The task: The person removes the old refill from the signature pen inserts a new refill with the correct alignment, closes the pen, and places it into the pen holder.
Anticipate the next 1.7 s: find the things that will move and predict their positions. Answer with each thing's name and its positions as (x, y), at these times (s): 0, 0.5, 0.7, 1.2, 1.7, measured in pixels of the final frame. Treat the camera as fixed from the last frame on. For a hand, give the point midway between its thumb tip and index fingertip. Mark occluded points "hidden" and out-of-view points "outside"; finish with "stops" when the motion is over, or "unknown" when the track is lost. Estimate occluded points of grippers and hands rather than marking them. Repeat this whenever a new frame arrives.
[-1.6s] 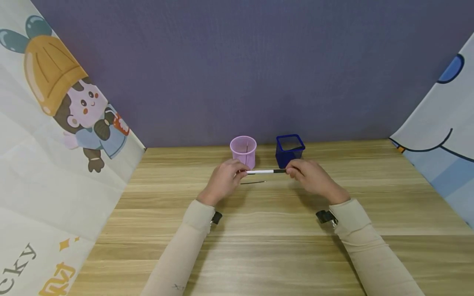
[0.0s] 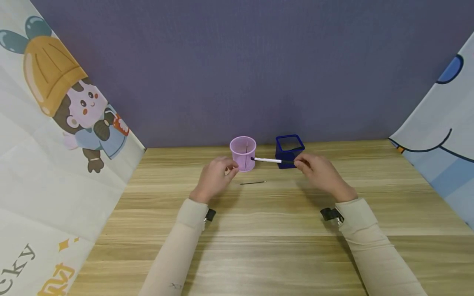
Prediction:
black and white pen: (273, 160) (285, 161) (287, 157) (296, 146) hidden
right hand: (298, 164) (308, 153) (311, 151) (322, 144) unknown

